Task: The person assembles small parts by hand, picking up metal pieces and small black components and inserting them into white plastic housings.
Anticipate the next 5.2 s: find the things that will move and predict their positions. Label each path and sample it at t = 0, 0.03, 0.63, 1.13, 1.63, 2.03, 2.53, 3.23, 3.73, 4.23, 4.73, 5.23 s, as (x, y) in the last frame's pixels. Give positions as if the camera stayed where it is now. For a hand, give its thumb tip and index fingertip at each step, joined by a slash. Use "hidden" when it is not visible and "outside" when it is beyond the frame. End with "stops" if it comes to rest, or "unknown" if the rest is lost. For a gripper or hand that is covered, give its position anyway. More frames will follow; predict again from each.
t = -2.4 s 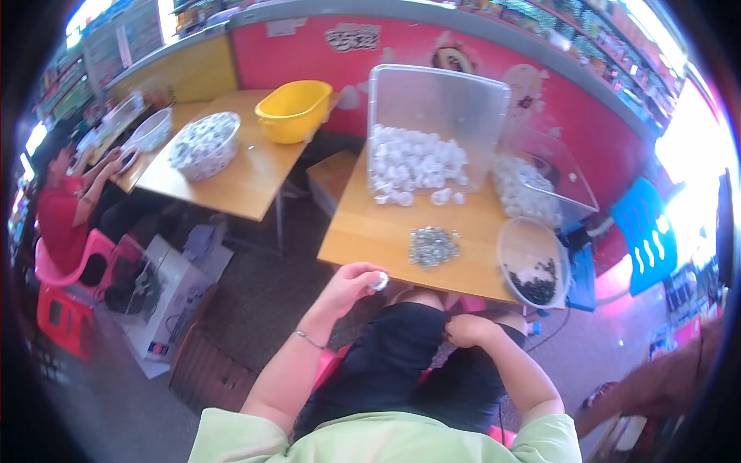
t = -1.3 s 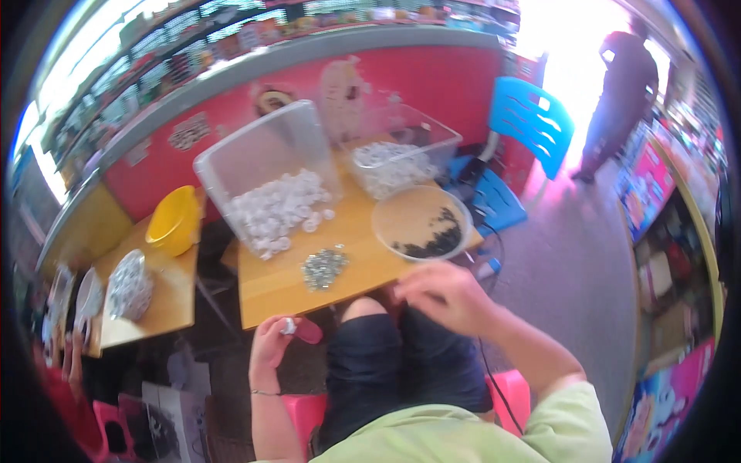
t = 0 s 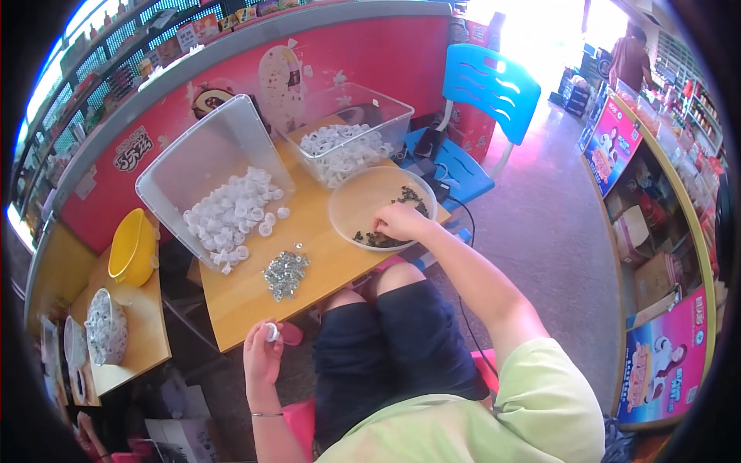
white plastic housing: (271, 332) (271, 331) (279, 311) (265, 311) (264, 310) (265, 310) (267, 310) (271, 313) (273, 314) (274, 315) (274, 316) (271, 307)
small black component: hidden hidden (358, 205) (248, 294) (269, 298) (270, 303) (271, 305) (276, 300) (274, 306) (273, 312) (274, 313) (270, 308)
left hand: (266, 323)/(274, 318) (265, 321)/(273, 315) (270, 311)/(278, 296) (255, 314)/(259, 298) (256, 316)/(255, 300) (258, 316)/(257, 300) (260, 315)/(261, 301) (262, 314)/(267, 303) (262, 313)/(269, 303) (261, 314)/(270, 307) (263, 315)/(270, 311) (267, 313)/(266, 301)
right hand: (383, 229)/(382, 227) (384, 228)/(382, 227) (367, 201)/(359, 195) (256, 293)/(248, 289) (276, 297)/(268, 291) (275, 302)/(270, 295) (275, 302)/(270, 296) (277, 305)/(274, 296) (277, 303)/(266, 297) (278, 307)/(274, 302) (279, 308)/(277, 304) (276, 305)/(270, 294)

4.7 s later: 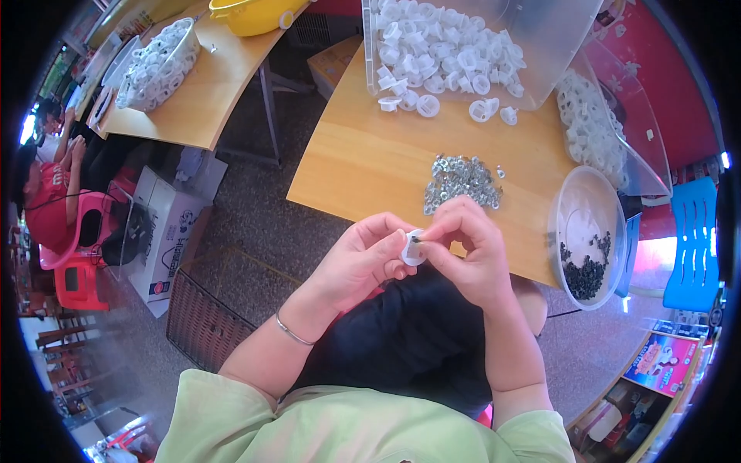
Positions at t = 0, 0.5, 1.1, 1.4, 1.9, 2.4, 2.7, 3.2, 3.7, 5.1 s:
white plastic housing: (413, 248) (422, 232) (419, 230) (416, 231) (419, 235) (425, 241) (429, 233) (527, 178) hidden hidden
left hand: (401, 231)/(414, 233) (411, 239)/(423, 217) (410, 244)/(409, 233) (411, 244)/(408, 237) (415, 247)/(413, 243) (415, 255)/(419, 251) (418, 245)/(423, 240) (394, 233)/(389, 227) (408, 233)/(393, 234) (404, 239)/(394, 242)
right hand: (427, 240)/(433, 235) (429, 234)/(437, 214) (427, 238)/(435, 217) (422, 239)/(435, 225) (429, 237)/(441, 229) (431, 245)/(442, 238) (436, 237)/(448, 229) (543, 179)/(550, 174) (586, 195)/(590, 184) (489, 206)/(494, 186)

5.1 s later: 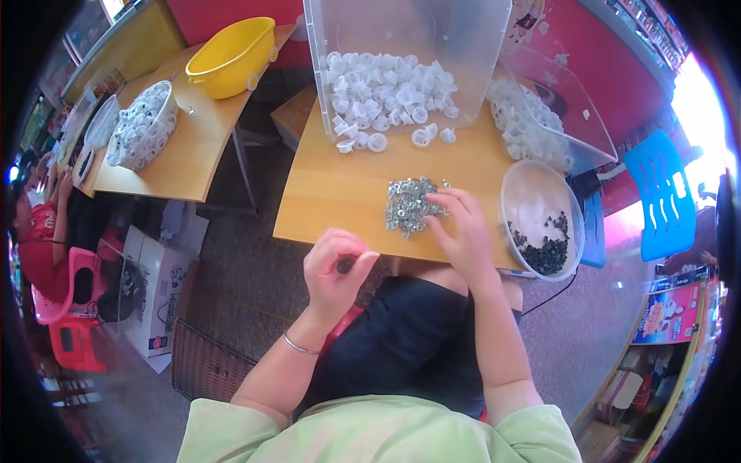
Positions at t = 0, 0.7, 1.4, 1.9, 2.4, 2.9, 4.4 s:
white plastic housing: (420, 138) (426, 150) (365, 240) (365, 238) (375, 238) (377, 237) (387, 240)
small silver metal piece: hidden hidden hidden (449, 169) (432, 200) (398, 228) (387, 241)
left hand: (374, 248)/(365, 251) (348, 227)/(374, 227) (351, 225)/(372, 216) (346, 223)/(370, 220) (355, 228)/(372, 217) (366, 242)/(371, 218) (380, 254)/(378, 240)
right hand: (440, 212)/(440, 196) (431, 149)/(431, 138) (446, 187)/(450, 177) (453, 172)/(458, 168) (432, 202)/(429, 192) (405, 232)/(402, 221) (390, 243)/(387, 219)

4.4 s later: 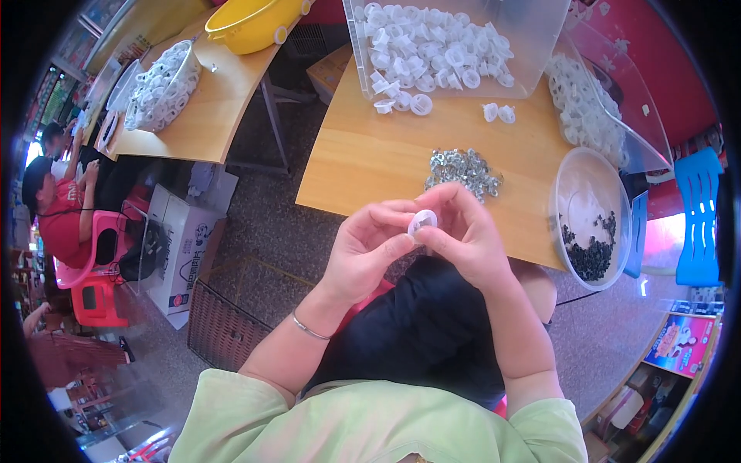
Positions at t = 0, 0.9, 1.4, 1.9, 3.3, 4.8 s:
left hand: (412, 240)/(412, 223) (405, 226)/(406, 217) stops
right hand: (425, 228)/(425, 198) (420, 224)/(421, 202) (422, 222)/(423, 205) (425, 221)/(422, 204) (429, 223)/(428, 211) (424, 222)/(429, 215)

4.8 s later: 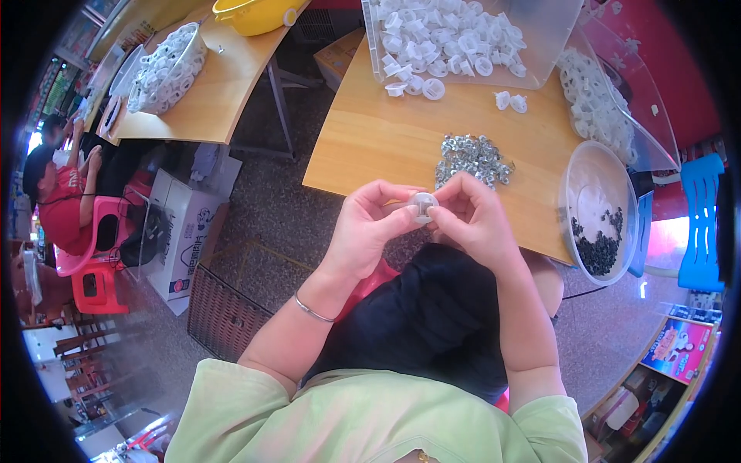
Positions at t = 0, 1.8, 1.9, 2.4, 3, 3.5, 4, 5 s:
white plastic housing: (423, 207) (410, 207) (410, 207) (413, 206) (413, 207) (409, 205) (397, 190) (415, 196)
left hand: (417, 205)/(414, 198) (417, 206)/(418, 189) (417, 205)/(421, 190) (418, 204)/(425, 186) (418, 207)/(423, 187) (419, 208)/(420, 191) (397, 195)/(405, 169) (414, 204)/(419, 179)
right hand: (436, 207)/(441, 200) (430, 204)/(431, 204) (431, 204)/(432, 204) (433, 203)/(434, 203) (432, 204)/(435, 204) (429, 205)/(428, 205) (558, 170)/(560, 160) (569, 206)/(572, 204)

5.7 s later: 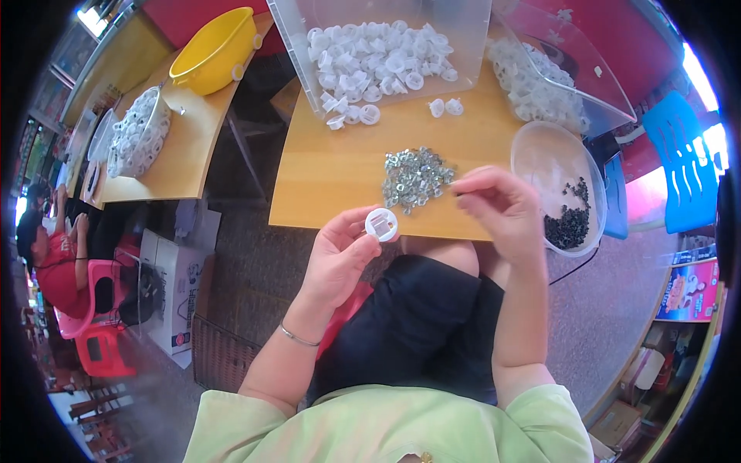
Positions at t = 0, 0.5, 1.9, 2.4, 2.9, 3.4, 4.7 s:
white plastic housing: (381, 225) (386, 228) (387, 229) (389, 229) (388, 232) stops
small black component: (456, 194) (417, 213) (408, 219) (404, 222) (393, 226) stops
left hand: (374, 234)/(378, 205) (379, 237)/(385, 208) (381, 238)/(385, 209) (381, 237)/(387, 209) (385, 238)/(387, 213) (387, 243)/(388, 222) (386, 241)/(391, 224)
right hand: (466, 195)/(464, 180) (421, 217)/(421, 203) (414, 220)/(414, 208) (413, 227)/(412, 214) (402, 226)/(403, 219) stops

